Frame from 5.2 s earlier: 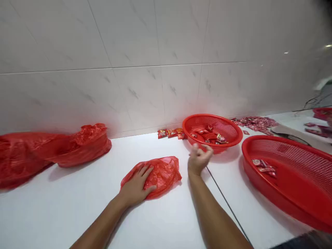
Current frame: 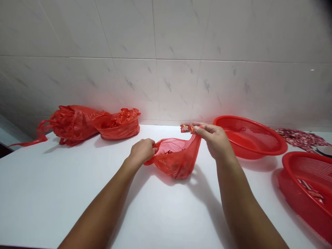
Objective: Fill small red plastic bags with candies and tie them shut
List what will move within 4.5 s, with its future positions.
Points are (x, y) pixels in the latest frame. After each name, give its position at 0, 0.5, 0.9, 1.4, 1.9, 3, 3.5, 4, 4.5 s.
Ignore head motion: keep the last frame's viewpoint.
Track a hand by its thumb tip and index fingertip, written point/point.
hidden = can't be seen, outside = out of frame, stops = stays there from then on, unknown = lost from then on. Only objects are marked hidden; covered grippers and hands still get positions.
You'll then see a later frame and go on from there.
small red plastic bag: (175, 158) (182, 150) (189, 149) (184, 144) (179, 164) (180, 164) (177, 164) (176, 161) (176, 159)
left hand: (155, 149)/(154, 150) (157, 124)/(156, 124) (164, 141)/(161, 138) (162, 116)/(157, 123) (187, 132)/(191, 138) (183, 148)/(185, 124) (179, 140)/(185, 139) (173, 138)/(172, 142) (156, 144)/(148, 146)
right hand: (195, 127)/(196, 132) (209, 115)/(208, 118) (212, 114)/(209, 115) (215, 109)/(211, 112) (167, 151)/(169, 144) (190, 145)/(181, 147) (194, 146)/(176, 148) (181, 140)/(169, 132) (199, 147)/(201, 155)

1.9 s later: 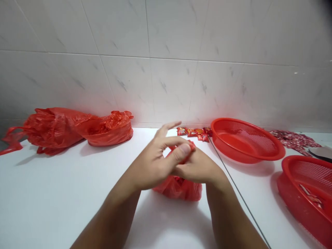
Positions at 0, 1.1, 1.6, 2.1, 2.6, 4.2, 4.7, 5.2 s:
small red plastic bag: (179, 186) (179, 180) (176, 179) (175, 177) (173, 171) hidden hidden hidden
left hand: (188, 147)/(192, 152) (182, 160)/(183, 131) (177, 150)/(184, 149) (171, 148)/(170, 153) (151, 154)/(142, 156) unknown
right hand: (164, 167)/(167, 158) (190, 156)/(180, 158) (194, 156)/(174, 161) (180, 152)/(165, 143) (199, 155)/(201, 164) (181, 170)/(176, 162) (171, 172)/(174, 160) (180, 158)/(185, 145)

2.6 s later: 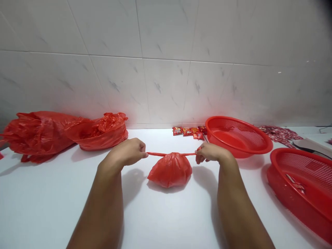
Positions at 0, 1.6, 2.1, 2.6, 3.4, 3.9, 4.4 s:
open red bag stuffed with plastic bags: (103, 133) (103, 133) (103, 133) (100, 131) (96, 129) (99, 131) (117, 131)
right hand: (195, 154)/(197, 162) (179, 169)/(173, 161) (169, 172)/(171, 159) (177, 158)/(182, 144) stops

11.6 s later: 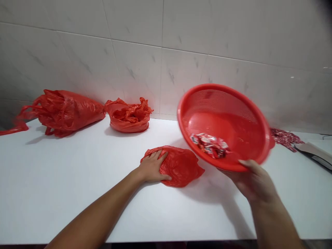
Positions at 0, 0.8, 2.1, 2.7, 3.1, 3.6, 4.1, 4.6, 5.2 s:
large red plastic colander: (224, 128) (188, 116) (231, 100) (277, 171) (289, 161) stops
small red plastic bag: (175, 166) hidden (175, 156) (173, 157) (173, 156) (172, 158) (174, 153) (182, 136) (194, 159)
handful of wrapped candies: (210, 145) (186, 134) (172, 159) (172, 160) (174, 157) (172, 157) (166, 150) hidden hidden
right hand: (238, 162)/(231, 153) (196, 154)/(200, 157) (213, 148)/(216, 146) (279, 168)/(268, 157) (287, 170)/(274, 156) (200, 150)/(205, 144) (195, 129)/(200, 136) (237, 108)/(221, 103) (178, 137)/(186, 147)

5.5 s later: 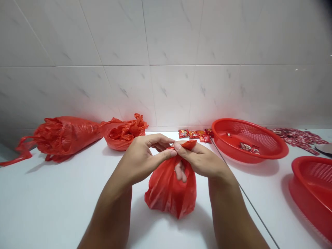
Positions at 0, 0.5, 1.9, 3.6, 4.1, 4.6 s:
small red plastic bag: (172, 187) (182, 174) (174, 170) (152, 206) hidden hidden
left hand: (176, 149)/(176, 146) (181, 167)/(173, 121) (168, 139)/(169, 146) (150, 190)/(146, 197) unknown
right hand: (173, 143)/(174, 161) (172, 153)/(172, 161) (174, 136)/(171, 140) (206, 138)/(205, 146) (251, 122)/(250, 132) (203, 133)/(201, 134)

